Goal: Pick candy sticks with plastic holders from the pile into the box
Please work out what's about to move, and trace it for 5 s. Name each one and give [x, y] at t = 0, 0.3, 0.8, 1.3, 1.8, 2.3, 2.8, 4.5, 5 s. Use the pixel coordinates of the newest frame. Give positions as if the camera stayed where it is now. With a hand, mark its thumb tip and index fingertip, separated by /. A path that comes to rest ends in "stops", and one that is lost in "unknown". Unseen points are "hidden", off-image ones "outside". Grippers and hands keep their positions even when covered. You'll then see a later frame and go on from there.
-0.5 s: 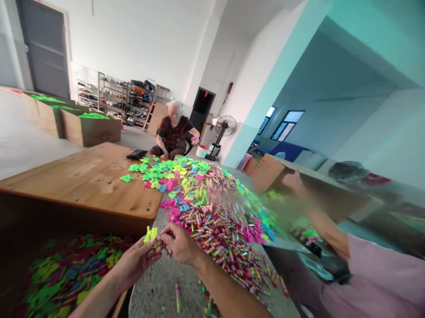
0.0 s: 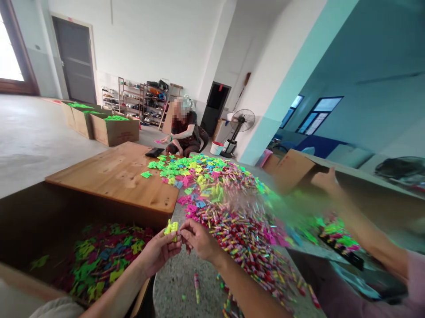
left hand: [175, 234]/[177, 229] [174, 233]/[177, 230] [175, 234]/[176, 232] [172, 232]/[174, 230] [172, 230]/[174, 226] [171, 230]/[173, 227] [172, 231]/[173, 224] [156, 220]/[158, 217] [185, 242]/[187, 225]

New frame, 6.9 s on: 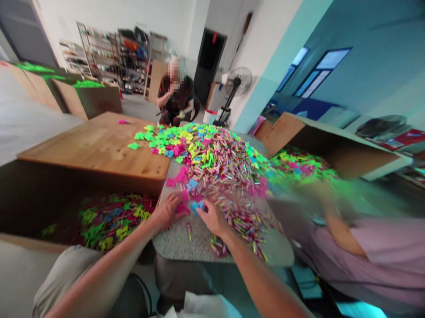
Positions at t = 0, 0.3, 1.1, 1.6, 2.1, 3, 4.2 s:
blue plastic holder: [197, 206] [188, 209] [170, 193] [170, 193] [171, 193] [169, 194] hidden
pink and yellow candy stick: [189, 231] [189, 231] [184, 211] [181, 197] [181, 196] [177, 197] hidden
left hand: [185, 215]/[187, 205] [186, 210]/[186, 209] [172, 197]/[172, 196] [174, 199]/[176, 194] [174, 198]/[176, 195] [171, 198]/[176, 199] [161, 190]/[161, 191]
right hand: [199, 211]/[199, 213] [189, 211]/[188, 206] [185, 210]/[185, 210] [181, 202]/[180, 202] [181, 199]/[181, 198] [179, 198]/[178, 198] [166, 195]/[164, 186]

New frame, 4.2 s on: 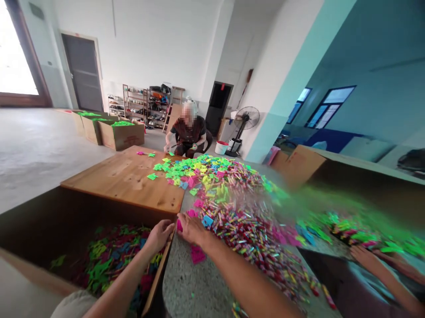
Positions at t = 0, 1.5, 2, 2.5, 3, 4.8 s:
pink plastic holder: [179, 225] [157, 212] stops
left hand: [176, 222]/[175, 222] [158, 213]/[158, 207] [159, 213]/[160, 209] [160, 213]/[162, 209] [159, 212]/[161, 208] [163, 214]/[163, 209]
right hand: [180, 228]/[178, 218] [189, 214]/[189, 208] [162, 214]/[162, 212] [169, 201]/[168, 207] unknown

